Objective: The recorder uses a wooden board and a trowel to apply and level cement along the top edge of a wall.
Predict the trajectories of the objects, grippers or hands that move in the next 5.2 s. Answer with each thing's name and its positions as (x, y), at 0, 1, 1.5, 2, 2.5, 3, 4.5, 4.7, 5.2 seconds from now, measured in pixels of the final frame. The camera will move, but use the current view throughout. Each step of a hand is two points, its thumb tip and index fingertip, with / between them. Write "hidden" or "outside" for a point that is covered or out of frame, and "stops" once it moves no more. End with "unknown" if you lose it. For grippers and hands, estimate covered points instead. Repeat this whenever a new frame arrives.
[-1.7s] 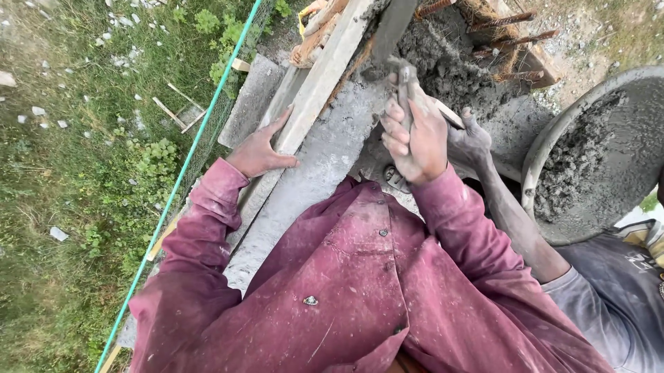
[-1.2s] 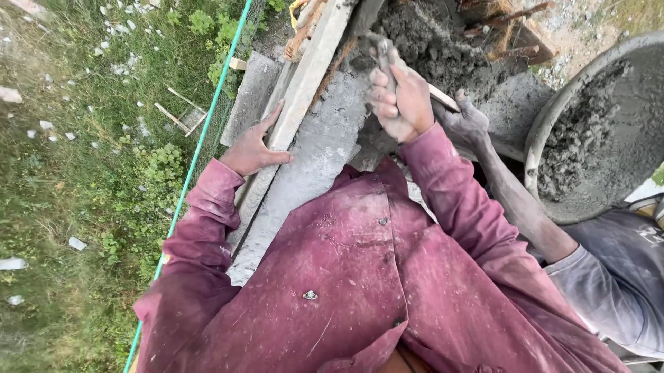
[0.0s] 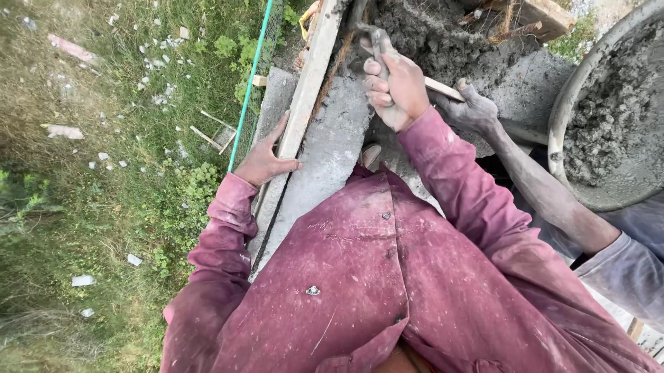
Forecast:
metal trowel: (361, 23) (362, 33) (369, 32) (364, 124) (383, 83) (379, 97) (629, 172) (627, 163) (604, 142)
long wooden plank: (298, 120) (299, 115) (299, 109) (296, 117) (294, 114) (293, 121) (302, 74) stops
left hand: (302, 169)/(286, 111) (303, 165)/(286, 107) (301, 166)/(287, 110) (300, 166)/(285, 112) (299, 166)/(283, 111) (298, 168)/(284, 114) (298, 160)/(294, 129) (299, 159)/(294, 131) (298, 164)/(291, 135)
right hand: (391, 51)/(369, 45) (383, 62)/(358, 63) (389, 59)/(367, 59) (401, 143)/(390, 149) (402, 122)/(388, 123) (364, 125)/(356, 135) (646, 185)/(662, 201) (640, 173)/(646, 187) (601, 145)/(595, 153)

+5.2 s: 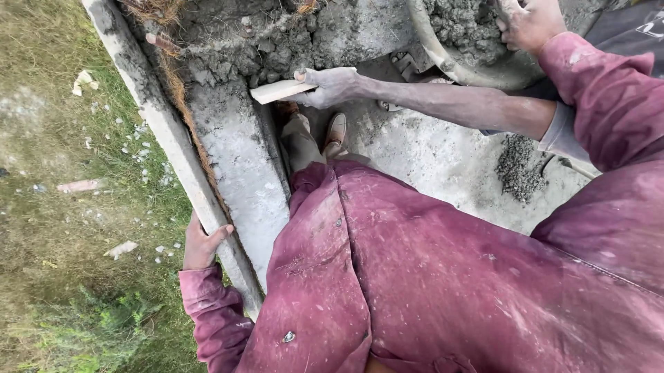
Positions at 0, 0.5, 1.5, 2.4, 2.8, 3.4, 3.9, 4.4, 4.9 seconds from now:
metal trowel: (505, 4) outside outside (346, 50) (306, 52) outside (261, 38) (236, 46) (260, 32)
long wooden plank: (183, 157) (193, 184) (192, 181) (198, 190) stops
left hand: (232, 227)/(216, 203) (229, 231)/(204, 199) (227, 230)/(195, 194) (232, 231)/(195, 194) (233, 232)/(196, 195) (229, 232)/(189, 194) stops
right hand: (504, 9)/(504, 20) (532, 0)/(536, 38) (423, 22)/outside (363, 22)/outside (338, 36)/(337, 15) (368, 14)/outside (300, 69)/(294, 44) (269, 65)/(269, 48) (287, 66)/(288, 46)

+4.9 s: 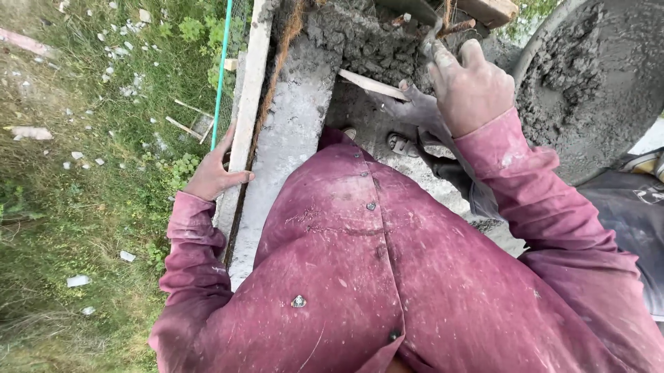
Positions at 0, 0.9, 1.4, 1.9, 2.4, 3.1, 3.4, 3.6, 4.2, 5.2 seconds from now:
metal trowel: (427, 21) (413, 26) (413, 16) (404, 22) (525, 49) (450, 70) (486, 76) (473, 68) (435, 50) (321, 112)
right hand: (429, 62)/(439, 47) (401, 76)/(428, 56) (434, 14)/(438, 16) (437, 16)/(442, 19) (528, 85)/(545, 85) (477, 94)/(503, 96) (509, 106)/(546, 110) (492, 110)/(503, 99) (450, 92)/(457, 70) (347, 151)/(343, 166)

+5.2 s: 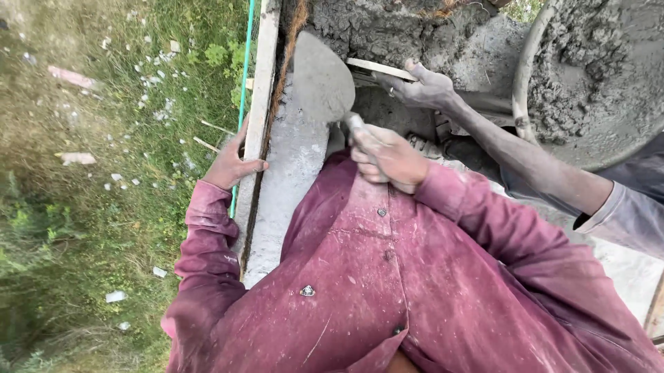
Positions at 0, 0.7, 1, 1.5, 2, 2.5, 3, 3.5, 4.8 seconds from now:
metal trowel: (332, 95) (328, 56) (335, 50) (317, 79) (315, 99) (303, 172) (373, 200) (462, 246) (423, 295)
long wooden plank: (257, 116) (212, 263) (219, 261) (212, 276) (201, 299) (211, 346) outside outside outside
left hand: (269, 167)/(250, 114) (269, 168)/(250, 116) (269, 170)/(249, 119) (269, 168)/(250, 117) (271, 169)/(251, 118) (264, 188)/(246, 139) (238, 254)/(220, 208) (303, 309)/(279, 242) (337, 309)/(331, 352)
right hand: (359, 132)/(356, 148) (313, 62)/(302, 68) (327, 57)/(314, 62) (313, 98)/(300, 104) (322, 114)/(310, 129) (325, 196)/(315, 210) (390, 258)/(395, 242) (455, 294)/(466, 273) (457, 314)/(454, 301)

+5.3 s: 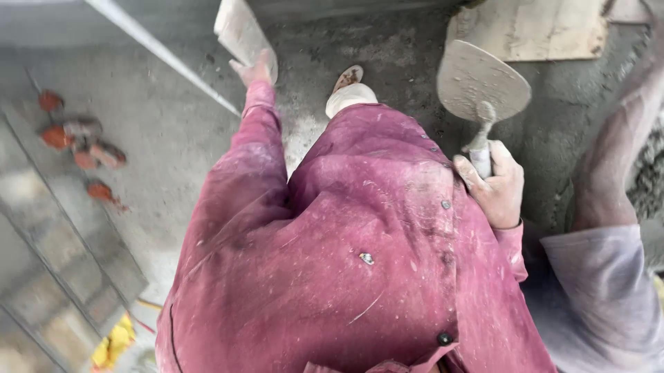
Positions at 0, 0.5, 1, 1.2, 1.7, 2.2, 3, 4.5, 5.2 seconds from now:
metal trowel: (485, 102) (520, 105) (616, 92) outside outside outside outside outside outside
long wooden plank: (245, 39) (315, 41) (388, 35) (388, 35) hidden hidden hidden hidden hidden
left hand: (266, 49)/(229, 59) (222, 27)/(212, 21) (421, 34)/(411, 10) outside outside outside outside outside outside
right hand: (458, 155)/(473, 148) (495, 157)/(507, 150) (563, 142)/(570, 134) (638, 127)/(653, 121) outside outside outside outside outside

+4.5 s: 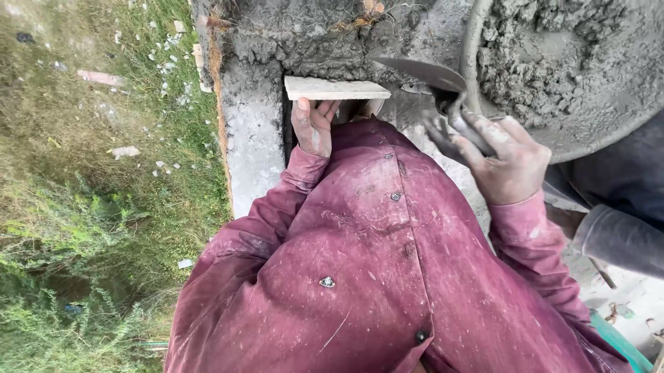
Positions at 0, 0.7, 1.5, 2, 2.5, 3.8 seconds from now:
metal trowel: (444, 85) (445, 89) (417, 67) (418, 66) (414, 69) outside
small flat wooden board: (336, 89) (344, 93) (342, 100) (353, 95) (352, 91) (295, 86)
right hand: (459, 133)/(475, 109) (450, 145)/(460, 130) (418, 93)/(410, 106) (420, 106)/(434, 90) (441, 100)/(456, 78) outside

